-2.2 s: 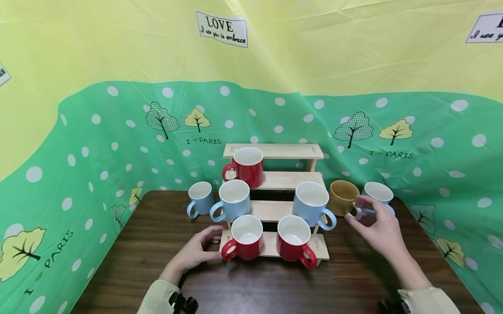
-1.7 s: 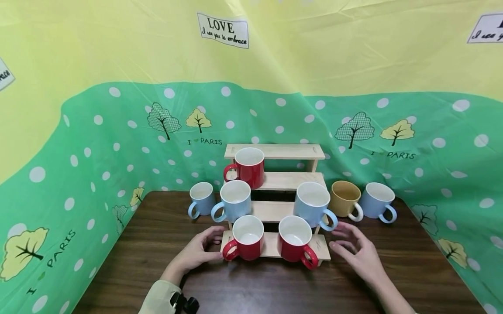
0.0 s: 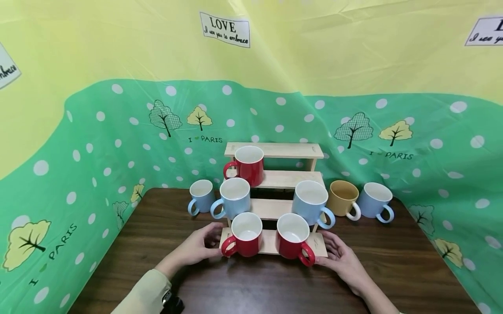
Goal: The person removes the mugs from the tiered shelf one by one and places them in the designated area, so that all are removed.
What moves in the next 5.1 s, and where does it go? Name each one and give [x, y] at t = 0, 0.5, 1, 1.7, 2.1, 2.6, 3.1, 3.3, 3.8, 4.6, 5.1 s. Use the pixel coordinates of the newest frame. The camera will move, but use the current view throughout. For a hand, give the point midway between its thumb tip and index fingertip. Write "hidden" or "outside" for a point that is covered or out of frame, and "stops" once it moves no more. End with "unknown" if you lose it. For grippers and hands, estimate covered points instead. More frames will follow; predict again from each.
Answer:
red mug: [249, 166] [249, 166] [249, 166] [249, 166] [249, 166] [249, 165] [250, 165] [250, 165] [250, 157] [250, 151] [233, 147]
left hand: [233, 239] [232, 240] [211, 216] [234, 156] [250, 154] [257, 156] [257, 156] [258, 156] [258, 148] [258, 141] [242, 136]

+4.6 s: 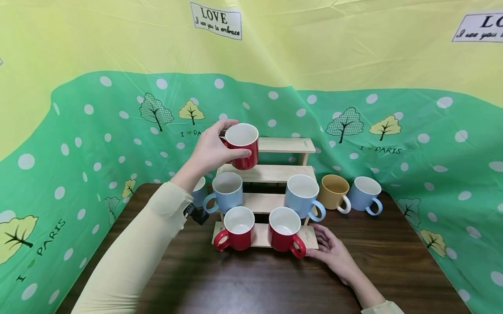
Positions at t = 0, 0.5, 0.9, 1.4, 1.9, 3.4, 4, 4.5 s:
red mug: [242, 146] [226, 142] [208, 139] [183, 137] [164, 138] [157, 167] [161, 179] [163, 185]
left hand: [251, 136] [234, 131] [216, 127] [189, 124] [168, 124] [159, 158] [164, 172] [165, 178]

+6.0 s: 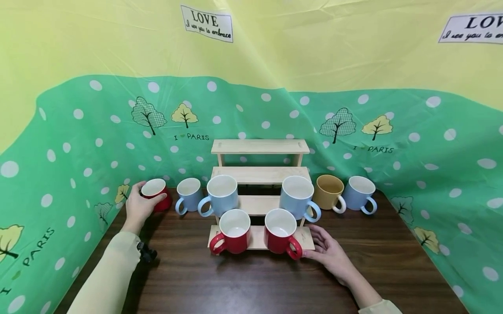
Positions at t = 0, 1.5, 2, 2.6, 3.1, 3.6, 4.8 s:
left hand: [159, 189] [177, 163] [193, 163] [214, 173] [226, 183] [230, 186] [231, 187]

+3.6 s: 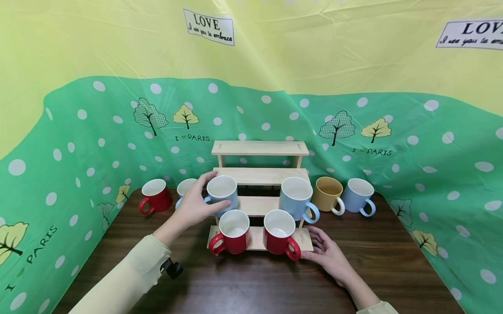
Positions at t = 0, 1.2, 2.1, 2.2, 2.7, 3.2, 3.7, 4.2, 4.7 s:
light blue mug: [222, 195] [223, 195] [220, 189] [220, 188] [214, 181] [201, 180] [185, 191] [179, 201] [177, 212]
left hand: [230, 187] [231, 188] [230, 181] [230, 180] [223, 174] [210, 171] [192, 181] [187, 195] [185, 204]

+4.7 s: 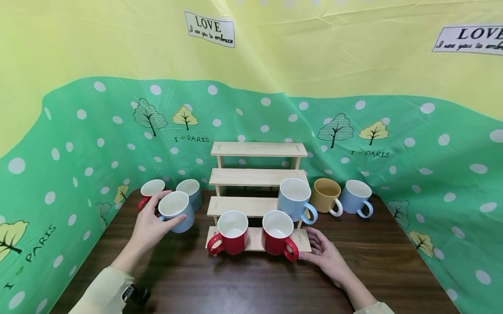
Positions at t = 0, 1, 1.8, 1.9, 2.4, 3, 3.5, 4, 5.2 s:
left hand: [184, 204] [183, 214] [184, 215] [184, 214] [184, 215] [184, 213] [196, 213] [210, 226] [217, 238]

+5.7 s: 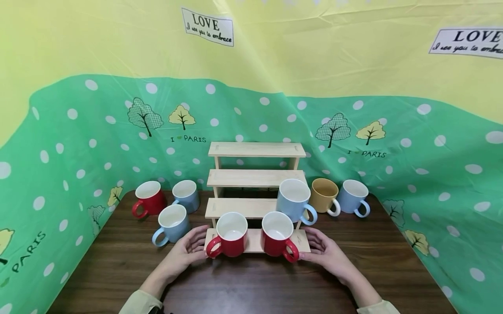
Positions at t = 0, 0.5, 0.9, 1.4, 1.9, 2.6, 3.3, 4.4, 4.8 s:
light blue mug: [293, 201] [293, 201] [293, 201] [293, 201] [294, 200] [294, 200] [293, 200] [303, 196] [313, 199]
right hand: [310, 240] [324, 228] [329, 207] [319, 195] [307, 190] [302, 191] [301, 189] [312, 186] [323, 187]

